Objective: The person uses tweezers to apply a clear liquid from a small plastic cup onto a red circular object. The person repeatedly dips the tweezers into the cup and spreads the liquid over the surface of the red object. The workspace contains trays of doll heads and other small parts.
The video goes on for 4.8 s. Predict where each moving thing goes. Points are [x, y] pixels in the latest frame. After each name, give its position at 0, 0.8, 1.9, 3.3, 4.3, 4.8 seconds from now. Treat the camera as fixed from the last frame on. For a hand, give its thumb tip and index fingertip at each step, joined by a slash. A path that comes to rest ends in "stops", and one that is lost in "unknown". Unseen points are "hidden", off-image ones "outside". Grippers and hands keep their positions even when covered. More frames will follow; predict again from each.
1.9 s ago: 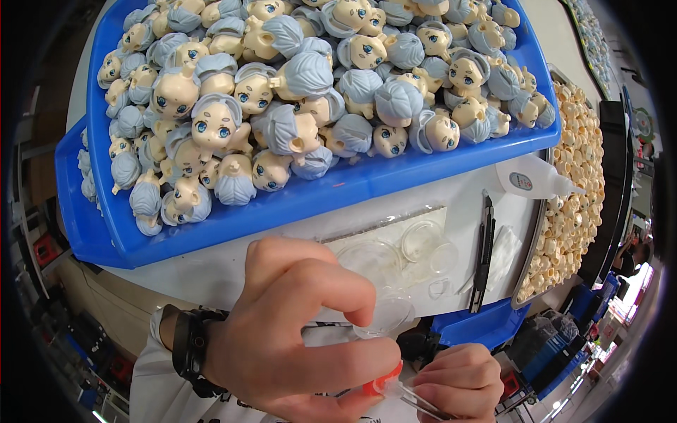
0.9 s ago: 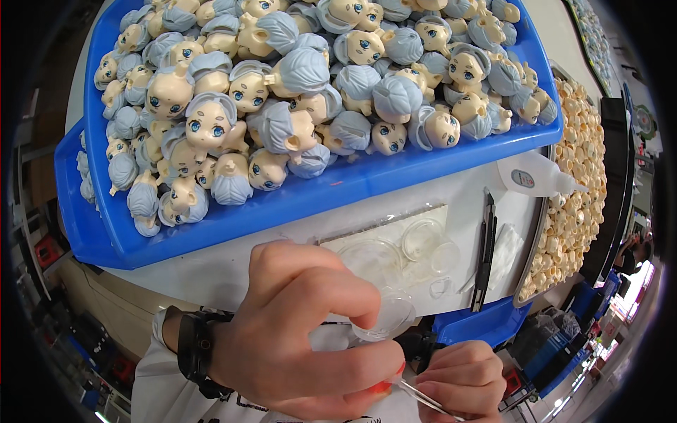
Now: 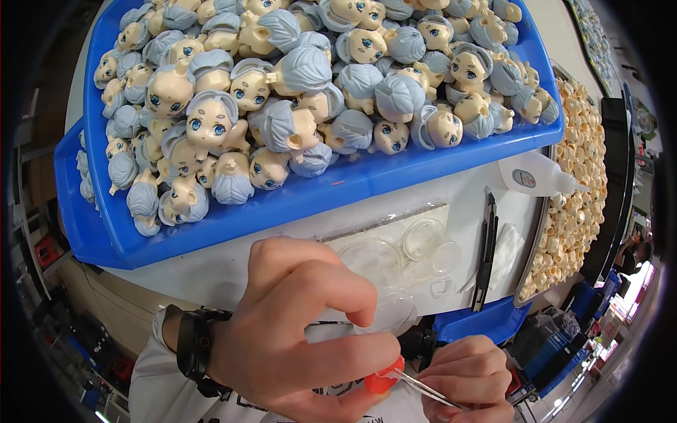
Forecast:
red round cap: [383, 375] [382, 371] [376, 366] [387, 368] [379, 362] [365, 375]
metal tweezers: [432, 392] [430, 386] [443, 394] [435, 389] [443, 391] [404, 398]
thin translucent film: [394, 373] [390, 366] [387, 370] [396, 371] [391, 366] [373, 381]
left hand: [351, 348]/[371, 338] [354, 347]/[370, 332] [355, 350]/[371, 332] [379, 366]/[396, 345] [371, 360]/[379, 338] [356, 377]/[361, 353]
right hand: [436, 417]/[468, 416] [431, 401]/[452, 414] [452, 417]/[483, 405] [441, 411]/[470, 412] [451, 418]/[476, 406] [416, 408]/outside

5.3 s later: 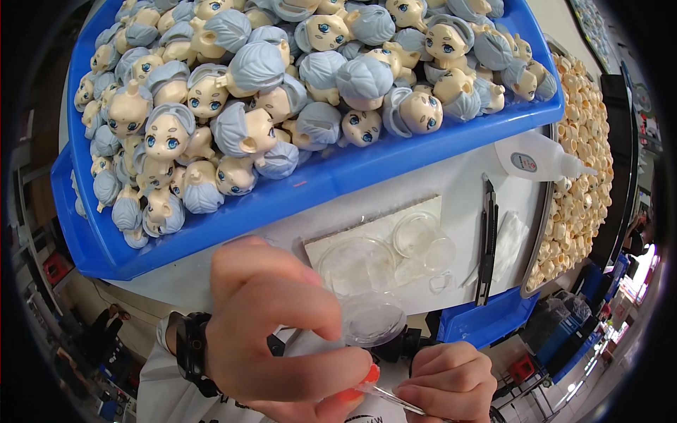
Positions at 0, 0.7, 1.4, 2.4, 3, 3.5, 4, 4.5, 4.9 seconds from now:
red round cap: [358, 385] [372, 372] [381, 362] [375, 360] [376, 355] [379, 356] [378, 357] [380, 363] [376, 359]
metal tweezers: [403, 403] [408, 399] [425, 397] [434, 388] [423, 390] [426, 388] [421, 391] [426, 396] [421, 393]
thin translucent film: [366, 387] [384, 373] [396, 369] [388, 364] [390, 358] [392, 359] [392, 363] [393, 369] [389, 364]
left hand: [365, 398]/[353, 369] [368, 370]/[373, 343] [384, 376]/[375, 337] [373, 368]/[374, 333] [369, 361]/[373, 333] [371, 365]/[378, 332] [379, 372]/[376, 331] [390, 379]/[378, 338] [386, 373]/[375, 335]
right hand: [400, 396]/[418, 400] [412, 417]/outside outside/[472, 416] [466, 419]/[514, 394] [414, 415]/[464, 417] [419, 416]/[466, 421] [417, 417]/[462, 411] outside/[470, 417] [405, 418]/[462, 422]

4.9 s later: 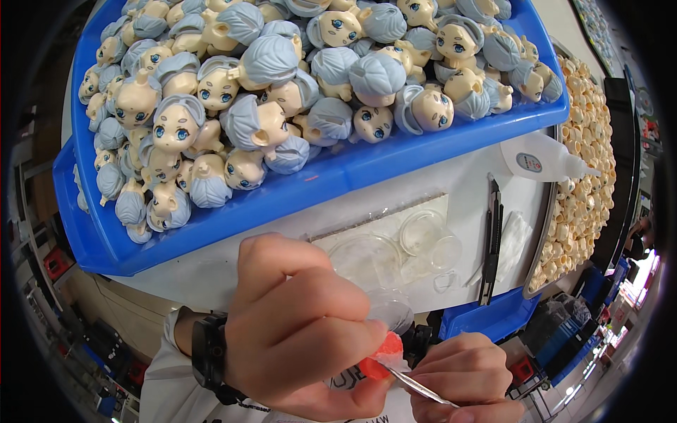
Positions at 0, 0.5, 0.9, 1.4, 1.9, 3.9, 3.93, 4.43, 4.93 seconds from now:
metal tweezers: [425, 390] [430, 394] [429, 389] [431, 392] [422, 387] [429, 381] [426, 378] [422, 383] [436, 374]
thin translucent film: [395, 361] [396, 363] [399, 359] [400, 362] [394, 353] [400, 358] [395, 355] [394, 351] [405, 352]
left hand: [390, 370]/[381, 331] [384, 364]/[378, 328] [393, 365]/[380, 328] [391, 371]/[380, 332] [373, 353]/[378, 326] [392, 367]/[382, 327] [390, 364]/[378, 323] [379, 355]/[369, 320] [387, 364]/[386, 323]
right hand: [409, 415]/[467, 419] outside/[480, 415] [417, 416]/[471, 412] [426, 420]/[475, 413] [413, 414]/[459, 412] [437, 414]/[481, 406] [434, 414]/[479, 403] [419, 405]/[462, 408] [438, 401]/[483, 405]

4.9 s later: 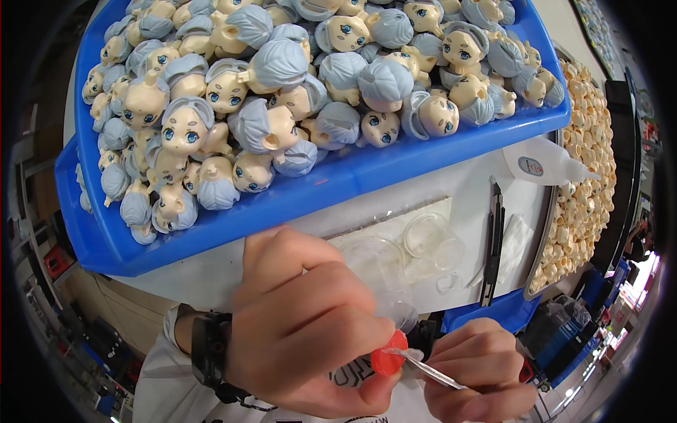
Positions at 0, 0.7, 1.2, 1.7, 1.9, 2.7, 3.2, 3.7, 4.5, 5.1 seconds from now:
red round cap: [389, 353] [387, 352] [396, 355] [380, 354] [380, 357] [389, 362] [383, 352] [393, 342] [385, 366] [384, 368]
metal tweezers: [438, 376] [431, 388] [432, 392] [436, 393] [422, 406] [436, 383] [455, 386] [429, 378] [434, 395] [429, 397]
thin translucent film: [408, 354] [402, 356] [410, 357] [391, 357] [392, 360] [400, 350] [393, 353] [401, 347] [391, 364] [391, 370]
left hand: [390, 367]/[390, 325] [361, 334]/[378, 331] [383, 351]/[427, 344] [373, 356]/[380, 334] [370, 360]/[377, 340] [380, 363]/[390, 342] [366, 354]/[381, 335] [390, 381]/[386, 319] [353, 352]/[373, 326] [363, 358]/[379, 331]
right hand: [440, 403]/[485, 407] [415, 422]/[470, 417] [424, 412]/outside outside/[490, 420] outside [430, 394]/[445, 422] [449, 422]/[499, 405] [424, 389]/[444, 416] [441, 404]/outside [421, 398]/outside

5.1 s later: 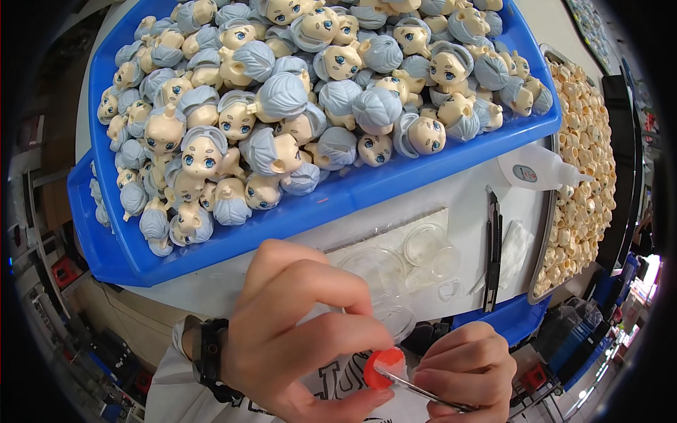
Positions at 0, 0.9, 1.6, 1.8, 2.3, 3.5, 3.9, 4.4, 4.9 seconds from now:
metal tweezers: [427, 394] [460, 409] [428, 390] [427, 399] [421, 396] [430, 386] [452, 392] [444, 388] [441, 386]
thin translucent film: [390, 369] [401, 379] [395, 369] [390, 373] [388, 374] [399, 365] [387, 367] [398, 370] [396, 368]
left hand: [366, 360]/[377, 332] [370, 358]/[376, 340] [351, 352]/[363, 326] [373, 382]/[375, 347] [356, 353]/[365, 340] [369, 362]/[384, 345] [379, 373]/[376, 348] [355, 363]/[368, 343] [361, 361]/[375, 342]
right hand: [420, 396]/outside outside/[533, 407] [437, 406]/outside [430, 408]/outside [427, 413]/outside [424, 396]/[421, 418] [453, 419]/[491, 404] [444, 401]/[450, 413] [443, 407]/[464, 406]

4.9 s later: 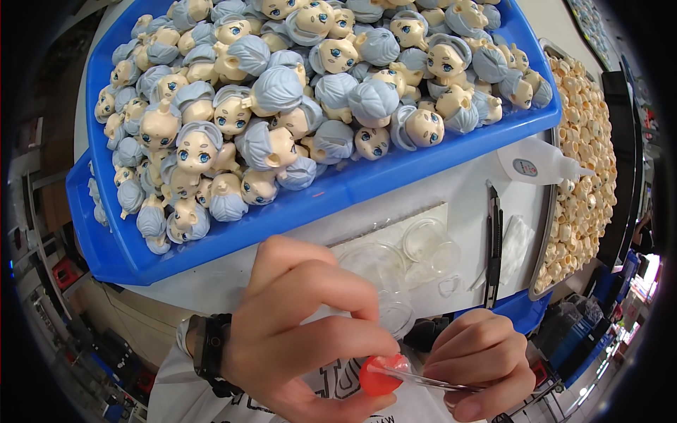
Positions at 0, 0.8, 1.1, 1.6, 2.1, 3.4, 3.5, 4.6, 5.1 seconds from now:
red round cap: [381, 374] [380, 383] [379, 384] [379, 372] [353, 382] [347, 396] [346, 397] [331, 399] [364, 373]
metal tweezers: [442, 385] [450, 389] [458, 384] [468, 375] [452, 368] [440, 375] [437, 377] [428, 377] [497, 336]
thin translucent film: [396, 367] [398, 378] [405, 373] [421, 374] [369, 337] [372, 331] [372, 332] [375, 326] hidden
left hand: [360, 359]/[374, 340] [365, 365]/[379, 350] [366, 367]/[376, 350] [374, 367]/[382, 345] [339, 393]/[336, 366] [359, 391]/[352, 375] [358, 392]/[350, 376] [338, 406]/[329, 378] [362, 383]/[354, 361]
right hand: [444, 406]/[466, 405] [437, 400]/[476, 394] [455, 401]/[481, 401] [479, 401]/[509, 376] [414, 373]/[474, 351] [413, 386]/[462, 384] [412, 384]/[460, 383] [411, 378]/[440, 387] [473, 320]/[494, 317]

